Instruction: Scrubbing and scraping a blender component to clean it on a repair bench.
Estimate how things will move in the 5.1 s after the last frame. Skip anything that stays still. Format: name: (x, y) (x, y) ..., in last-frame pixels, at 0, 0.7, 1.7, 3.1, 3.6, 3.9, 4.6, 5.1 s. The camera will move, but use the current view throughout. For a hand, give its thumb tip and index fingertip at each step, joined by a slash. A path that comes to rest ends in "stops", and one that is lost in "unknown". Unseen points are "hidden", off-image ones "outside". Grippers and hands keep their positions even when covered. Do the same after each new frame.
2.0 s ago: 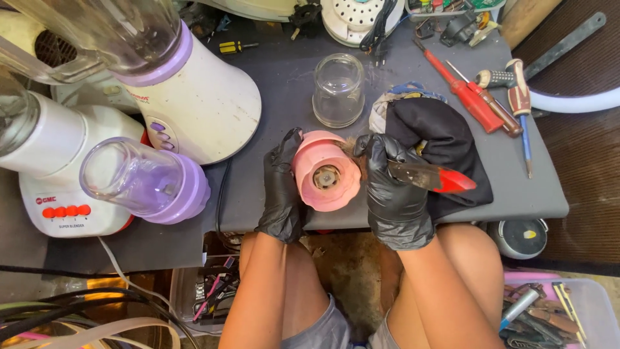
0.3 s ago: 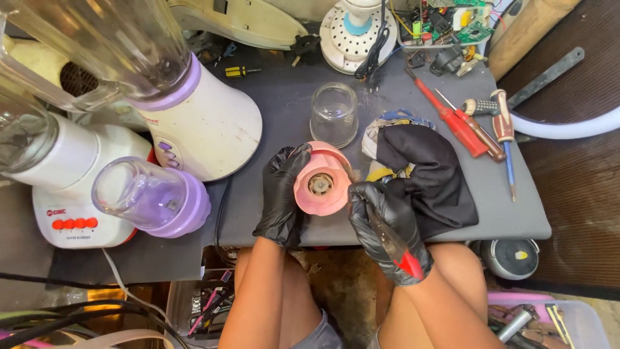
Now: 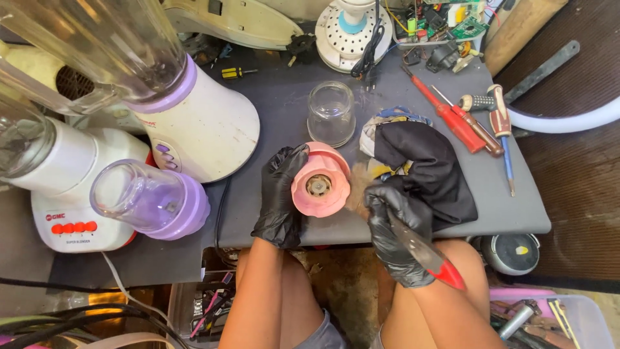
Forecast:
pink blender blade base: (320, 182) (317, 187) (317, 190) (316, 185) (317, 181) (315, 175) (315, 178) (303, 171)
paintbrush with red-tipped handle: hidden (373, 219) (406, 216) (398, 209) (424, 209) (404, 204) (415, 196) (399, 203)
left hand: (306, 150)/(308, 156) (304, 153)/(311, 158) (308, 160)/(310, 163) (300, 154)/(304, 161) (300, 149)/(303, 156) (291, 145)/(299, 151) (294, 153)/(300, 156) (271, 149)/(282, 149)

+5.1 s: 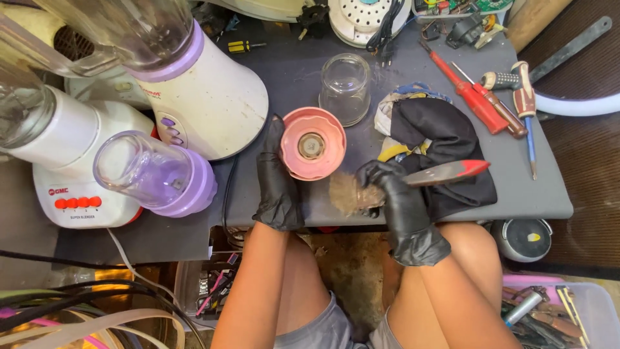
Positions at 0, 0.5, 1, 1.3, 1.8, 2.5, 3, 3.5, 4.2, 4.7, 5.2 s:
pink blender blade base: (312, 144) (295, 143) (326, 151) (349, 163) (346, 147) (343, 136) (341, 132) (340, 130) (344, 130) (340, 134) (340, 136)
paintbrush with red-tipped handle: (411, 180) (420, 171) (404, 179) (416, 161) (410, 151) (407, 186) (429, 181) (405, 181) (365, 210) (430, 175) (406, 191)
left hand: (279, 120)/(290, 121) (255, 125)/(267, 124) (288, 131)/(302, 126) (337, 139)/(337, 121) (340, 118)/(343, 118) (334, 108)/(337, 114) (326, 104)/(330, 110) (326, 102)/(333, 104) (327, 103)/(333, 106) (327, 107)/(332, 114) (327, 107)/(331, 118)
right hand: (395, 151)/(395, 154) (397, 151)/(388, 149) (372, 156)/(362, 155) (378, 146)/(369, 143) (373, 135)/(366, 128) (376, 158)/(373, 145) (359, 171)/(357, 153) (347, 178)/(344, 156) (342, 196)/(334, 172) (360, 183)/(354, 160) (352, 187)/(347, 162)

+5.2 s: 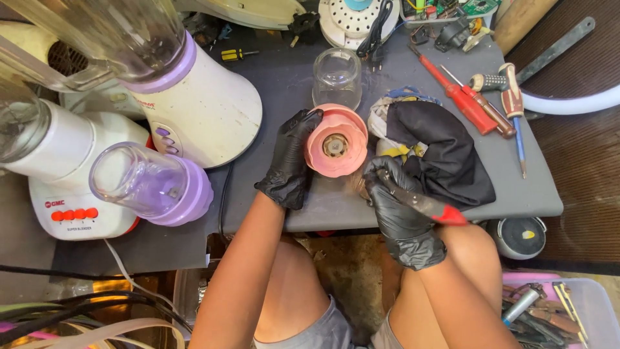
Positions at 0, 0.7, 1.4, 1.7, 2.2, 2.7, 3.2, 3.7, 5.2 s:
paintbrush with red-tipped handle: (402, 195) (416, 188) (408, 192) (402, 191) (402, 194) (395, 199) (390, 199) (386, 203) (395, 175)
right hand: (350, 192)/(344, 167) (346, 191)/(342, 165) (346, 186)/(344, 159) (343, 188)/(342, 160) (341, 188)/(341, 160) (342, 184)/(344, 155) (343, 181)/(346, 152) (347, 184)/(353, 155) (361, 158)/(372, 128)

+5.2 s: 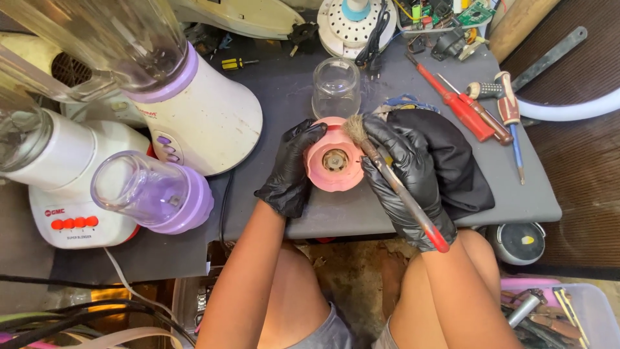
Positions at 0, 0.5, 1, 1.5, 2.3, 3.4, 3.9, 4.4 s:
paintbrush with red-tipped handle: (395, 182) (406, 177) (398, 185) (412, 153) (413, 166) (398, 175) (406, 175) (464, 195)
right hand: (361, 165)/(372, 135) (358, 164)/(371, 134) (354, 170)/(369, 140) (362, 158)/(376, 130) (380, 150)/(392, 134) (401, 188)/(406, 183) (393, 157)/(396, 155) (428, 155)/(420, 151)

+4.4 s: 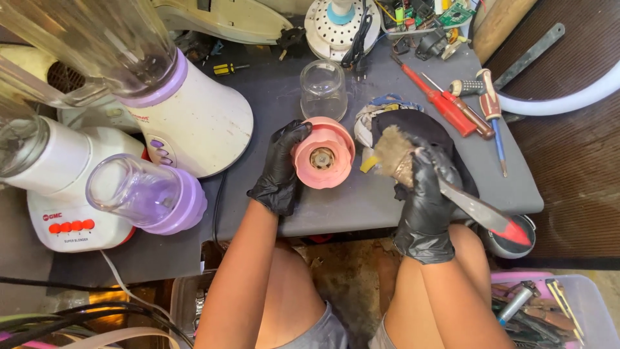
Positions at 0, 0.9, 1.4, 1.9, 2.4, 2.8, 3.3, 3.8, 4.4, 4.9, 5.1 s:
paintbrush with red-tipped handle: (448, 189) (389, 172) (405, 181) (400, 186) (392, 158) (393, 163) (428, 185) (388, 189) (386, 173) (380, 180) (385, 179)
left hand: (307, 129)/(311, 136) (315, 125)/(321, 128) (317, 128)/(322, 133) (315, 125)/(322, 130) (313, 123)/(323, 122) (317, 125)/(325, 131) (310, 129)/(314, 137) (311, 126)/(318, 129) stops
right hand: (412, 152)/(405, 148) (403, 164)/(400, 157) (411, 176)/(410, 168) (413, 182)/(414, 172) (411, 187)/(414, 175) (398, 159)/(404, 144) (405, 162)/(411, 150) (412, 146)/(405, 146) (397, 165)/(394, 166) (403, 169)/(399, 170) (406, 170)/(402, 172)

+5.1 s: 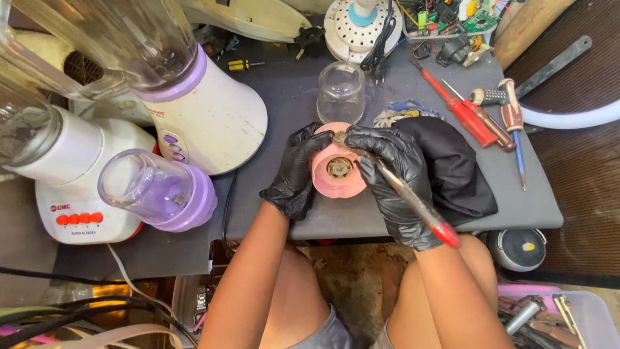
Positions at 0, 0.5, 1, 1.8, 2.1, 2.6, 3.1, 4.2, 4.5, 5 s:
paintbrush with red-tipped handle: (395, 182) (412, 171) (409, 165) (400, 192) (408, 192) (402, 186) (409, 196) (407, 178) (420, 174) (395, 176)
left hand: (329, 133)/(336, 133) (336, 133)/(339, 138) (338, 130)/(342, 139) (343, 132)/(342, 140) (337, 133)/(339, 139) (339, 127)/(338, 136) (334, 136)/(333, 141) (321, 121)/(328, 130) (325, 127)/(334, 134) (328, 133)/(339, 135)

